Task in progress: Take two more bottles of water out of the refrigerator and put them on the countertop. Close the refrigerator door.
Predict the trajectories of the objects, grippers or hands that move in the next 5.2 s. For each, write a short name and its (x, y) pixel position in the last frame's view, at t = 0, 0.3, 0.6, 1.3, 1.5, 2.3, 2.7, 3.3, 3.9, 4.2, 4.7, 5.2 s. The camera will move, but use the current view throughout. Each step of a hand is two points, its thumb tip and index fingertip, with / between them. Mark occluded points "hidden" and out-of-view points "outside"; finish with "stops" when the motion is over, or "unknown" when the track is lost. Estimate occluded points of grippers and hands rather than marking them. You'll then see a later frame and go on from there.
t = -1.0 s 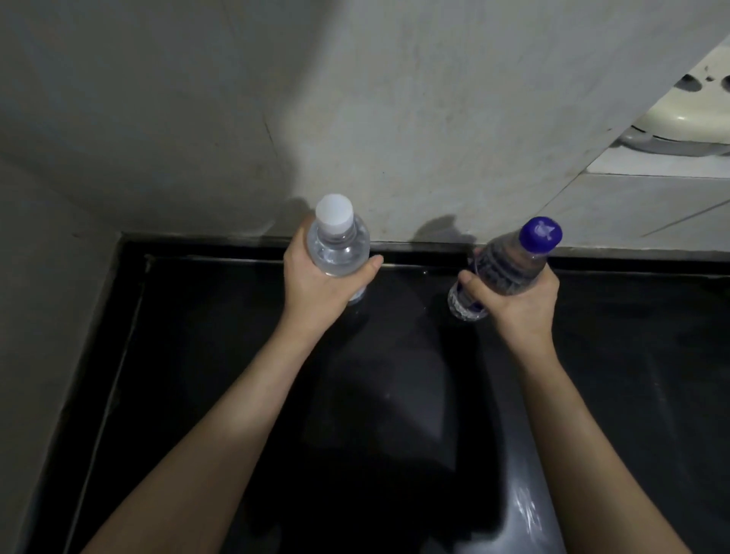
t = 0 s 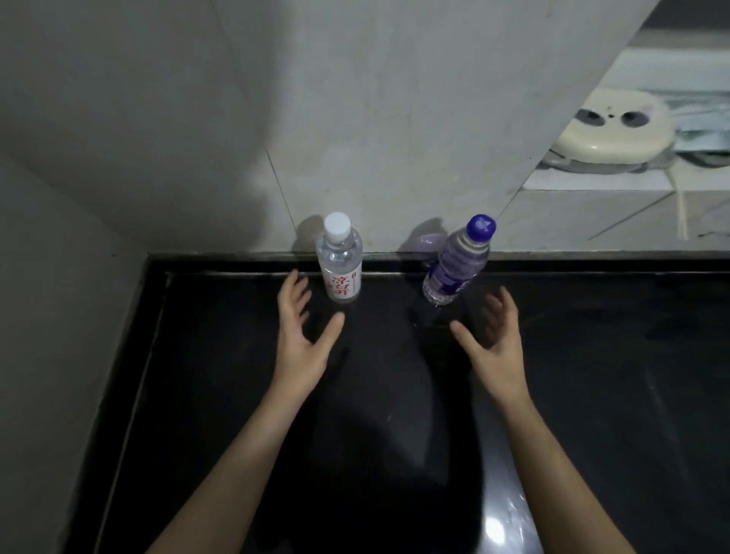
left hand: (341, 318)/(300, 277) (341, 504)/(357, 484) outside outside outside outside outside outside outside unknown
right hand: (453, 328)/(494, 290) (508, 504)/(498, 481) outside outside outside outside outside outside unknown

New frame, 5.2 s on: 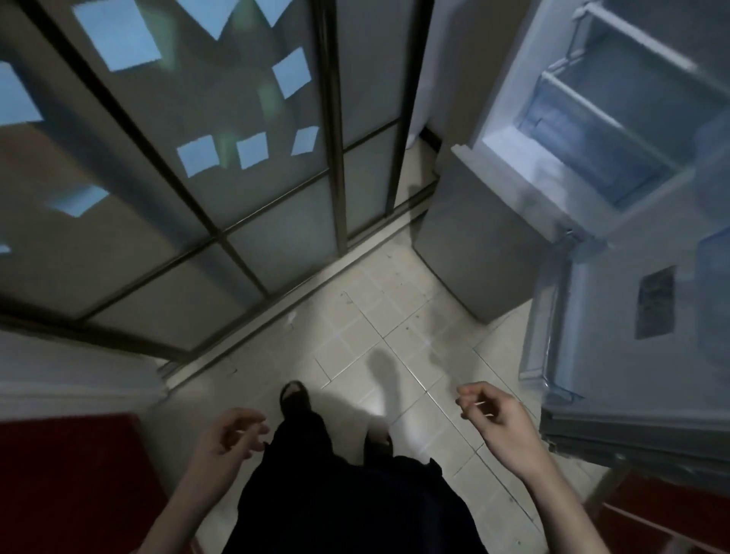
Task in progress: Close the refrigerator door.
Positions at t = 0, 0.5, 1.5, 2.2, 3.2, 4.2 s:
gray upper refrigerator door: (650, 326) (650, 326) (650, 326) outside (637, 91) (678, 21)
left hand: (253, 431)/(264, 428) (290, 286)/(296, 284) (462, 270)/(467, 274) (458, 235)/(470, 235) (436, 126)/(467, 99) (502, 27)/(498, 4)
right hand: (462, 403)/(456, 402) (432, 408)/(431, 399) (713, 484)/outside (609, 362)/(672, 405) (466, 185)/(476, 170) (578, 43)/(580, 56)

